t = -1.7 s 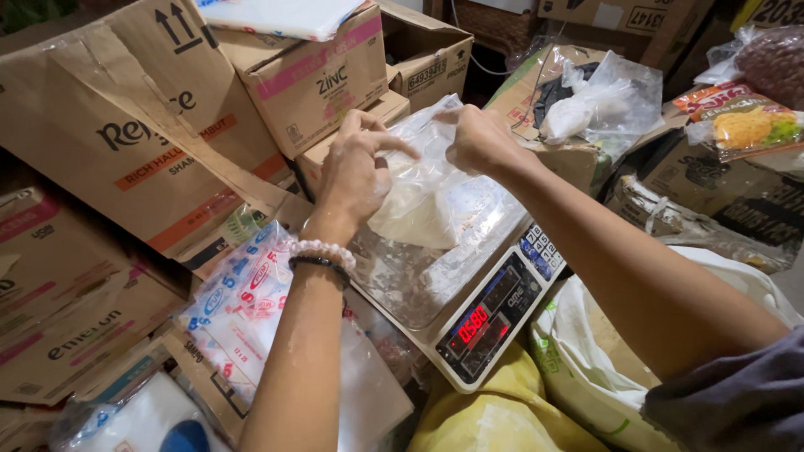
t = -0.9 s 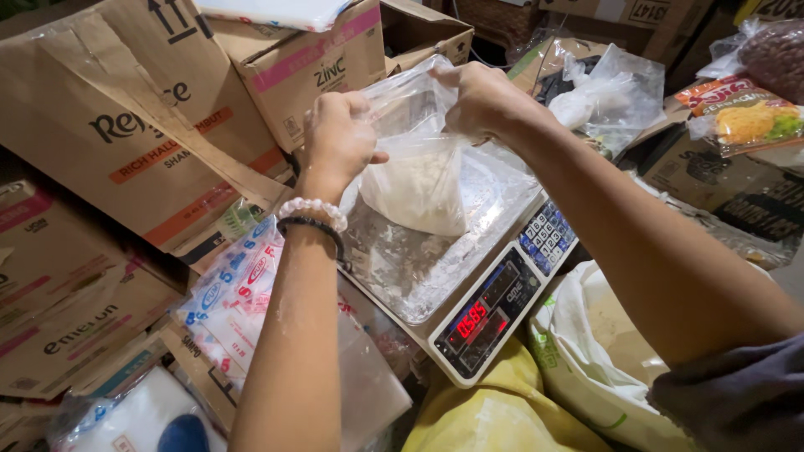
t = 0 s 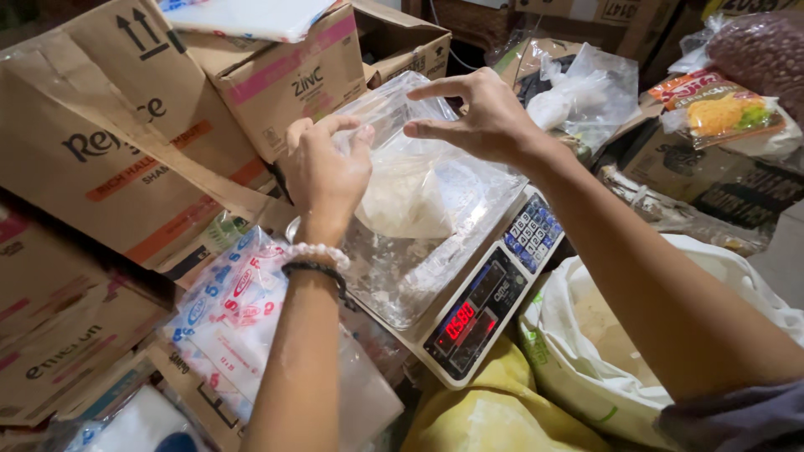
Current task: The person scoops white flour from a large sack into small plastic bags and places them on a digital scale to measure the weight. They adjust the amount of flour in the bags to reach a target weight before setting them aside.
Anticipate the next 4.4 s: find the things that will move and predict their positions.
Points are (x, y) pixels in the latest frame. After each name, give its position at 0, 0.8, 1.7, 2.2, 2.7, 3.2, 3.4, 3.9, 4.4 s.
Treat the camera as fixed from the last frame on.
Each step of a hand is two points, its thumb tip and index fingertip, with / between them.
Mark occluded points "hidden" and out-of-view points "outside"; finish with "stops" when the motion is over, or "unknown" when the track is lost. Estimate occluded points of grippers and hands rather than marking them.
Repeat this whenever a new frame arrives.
clear plastic bag of flour: (402, 173) (411, 156) stops
translucent plastic scoop: hidden (675, 333) (657, 355) (648, 362) (643, 352) (651, 321) (654, 316) (644, 330) (633, 334)
left hand: (369, 132)/(355, 126) (577, 188)/(592, 163) (617, 342)/(621, 338) (631, 367)/(632, 364) (626, 370)/(629, 369) (627, 373)/(634, 369) (638, 371)/(639, 368) (623, 336)/(624, 341) (615, 322)/(620, 305)
right hand: (405, 138)/(411, 97) (584, 189)/(593, 165) (646, 337)/(682, 330) (639, 339)/(662, 340) (625, 346)/(664, 317) (632, 321)/(672, 288) (644, 313)/(673, 274) (644, 345)/(646, 298) (623, 354)/(656, 344)

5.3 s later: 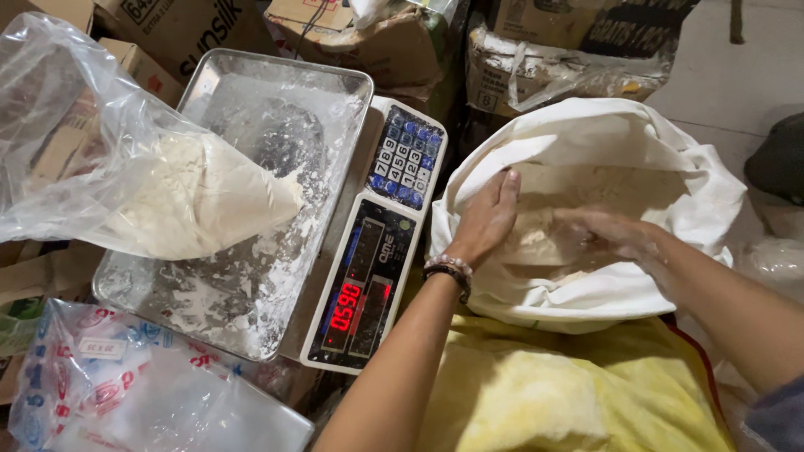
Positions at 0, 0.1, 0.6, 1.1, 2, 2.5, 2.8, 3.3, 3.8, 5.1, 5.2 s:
clear plastic bag of flour: (144, 161) (144, 161) (144, 161) (144, 161) (144, 161) (144, 161) (144, 161) (139, 194) stops
translucent plastic scoop: (538, 236) (541, 228) (561, 217) (573, 188) (508, 86) (264, 35) (188, 48) (97, 35) outside (24, 91) (4, 98)
left hand: (511, 176)/(506, 174) (519, 169)/(519, 168) (522, 147)/(533, 140) (533, 137)/(524, 134) (396, 77)/(428, 51) outside outside outside outside outside outside
right hand: (562, 214)/(557, 232) (560, 203)/(563, 219) (604, 198)/(598, 208) (620, 190)/(594, 179) (565, 92)/(530, 107) outside outside/(232, 5) outside outside outside outside

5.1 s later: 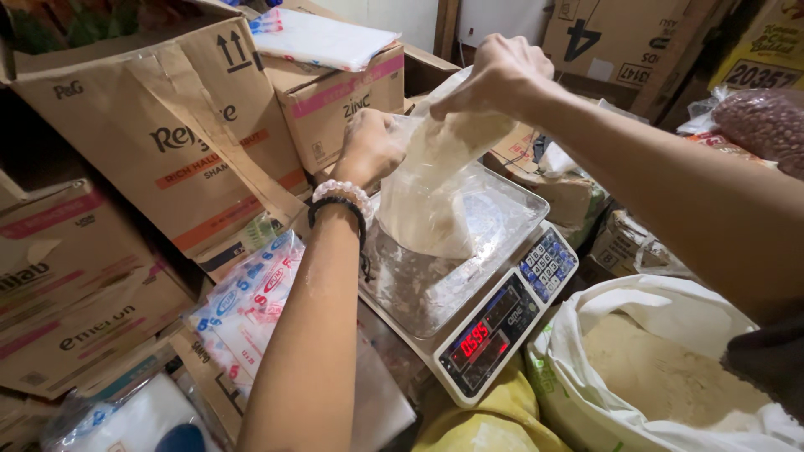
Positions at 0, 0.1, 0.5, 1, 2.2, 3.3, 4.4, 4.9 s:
clear plastic bag of flour: (421, 195) (421, 194) (425, 191) (426, 190) (432, 200) (435, 181) stops
translucent plastic scoop: (462, 126) (457, 125) (442, 106) (443, 87) (448, 77) (505, 76) (581, 119) (648, 207)
left hand: (398, 136)/(395, 131) (400, 139)/(390, 138) (385, 147)/(382, 128) (393, 149)/(393, 135) (443, 151)/(434, 150) (449, 132)/(447, 124) (600, 315)/(602, 295) (615, 344)/(616, 319)
right hand: (444, 113)/(490, 98) (434, 119)/(486, 98) (441, 123)/(466, 55) (432, 114)/(479, 26) (445, 101)/(492, 34) (525, 66)/(575, 64) (610, 108)/(624, 130) (675, 198)/(689, 225)

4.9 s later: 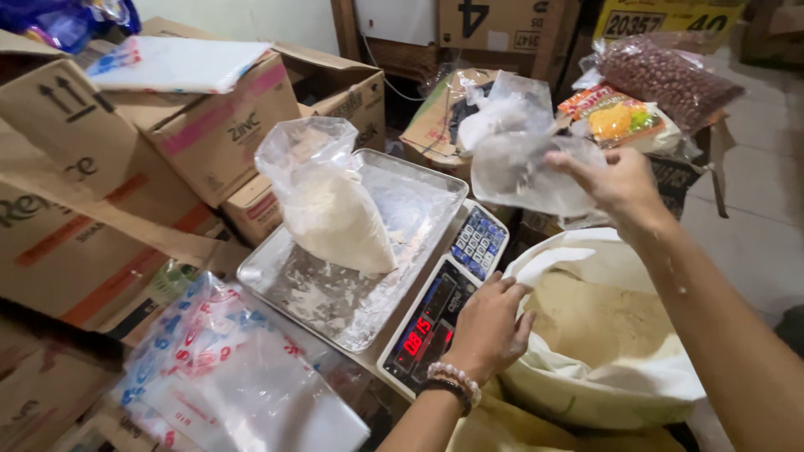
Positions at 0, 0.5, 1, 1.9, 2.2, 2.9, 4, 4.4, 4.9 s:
translucent plastic scoop: (534, 173) (582, 244) (595, 299) (591, 312) (590, 313) (570, 322) (564, 334) (568, 328) (586, 323)
left hand: (532, 313)/(529, 288) (538, 309)/(533, 288) (537, 315)/(534, 296) (537, 325)/(529, 307) (537, 325)/(530, 308) (538, 327)/(533, 311) (542, 318)/(545, 298) (551, 303)/(548, 274) (563, 265)/(556, 263)
right hand: (554, 159)/(573, 182) (593, 236)/(612, 251) (598, 297)/(655, 290) (560, 322)/(615, 289) (565, 320)/(620, 284) (558, 323)/(615, 297) (551, 319)/(556, 323) (571, 312)/(568, 324) (606, 312)/(606, 322)

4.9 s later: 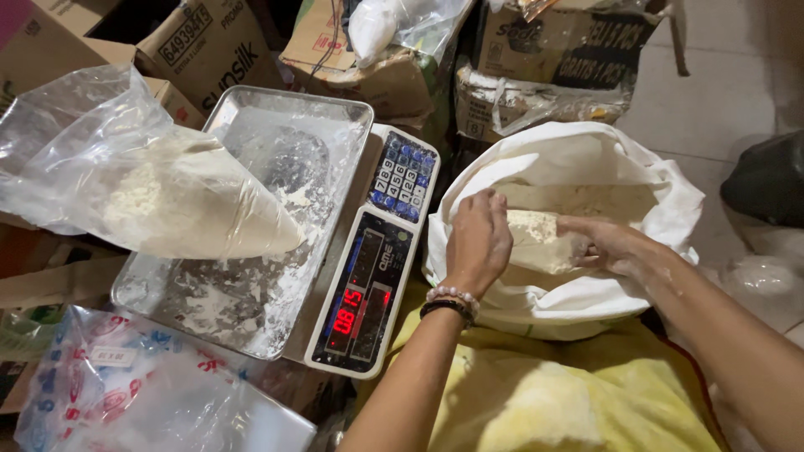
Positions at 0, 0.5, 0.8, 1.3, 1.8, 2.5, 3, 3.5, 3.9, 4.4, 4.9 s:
clear plastic bag of flour: (148, 173) (148, 173) (148, 173) (148, 173) (148, 173) (148, 173) (148, 173) (148, 173) (175, 194) (178, 200) (162, 204)
translucent plastic scoop: (540, 241) (549, 211) (557, 187) (539, 174) (462, 155) (285, 144) (185, 107) (81, 37) (90, 33) (99, 55) (86, 63)
left hand: (499, 198)/(493, 193) (488, 173)/(495, 188) (484, 167)/(494, 168) (469, 161)/(478, 156) (367, 158)/(402, 147) (168, 190)/(200, 152) (63, 227)/(125, 199) (50, 199)/outside outside outside outside
right hand: (560, 225)/(561, 235) (599, 195)/(596, 214) (608, 187)/(583, 187) (590, 173)/(565, 169) (514, 152)/(493, 175) (330, 137)/(343, 162) (220, 87)/(272, 75) outside outside outside (22, 32)/outside

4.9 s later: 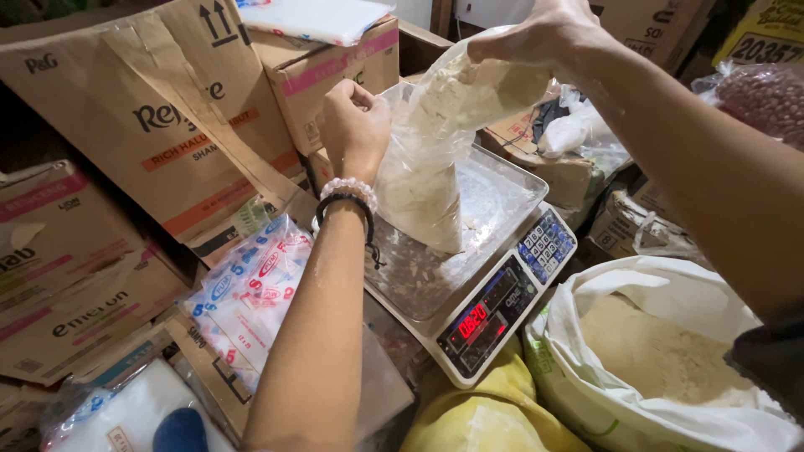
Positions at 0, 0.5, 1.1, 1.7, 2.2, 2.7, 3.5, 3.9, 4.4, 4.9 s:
translucent plastic scoop: (477, 83) (466, 78) (464, 74) (478, 79) (481, 75) (477, 73) (458, 65) (457, 71) (458, 74) (475, 81)
left hand: (376, 99)/(369, 109) (369, 95)/(362, 107) (367, 97)/(361, 107) (334, 110)/(351, 126) (338, 127)/(372, 137) (351, 127)/(375, 142) (354, 121)/(370, 133) (356, 123)/(373, 135) (353, 121)/(370, 136) (347, 125)/(362, 129)
right hand: (478, 60)/(526, 34) (454, 62)/outside (461, 57)/(513, 14) (496, 46)/(543, 43) (497, 43)/(546, 41) (486, 48)/(528, 31) (461, 55)/outside (453, 51)/outside (460, 50)/(520, 30) (494, 48)/(531, 48)

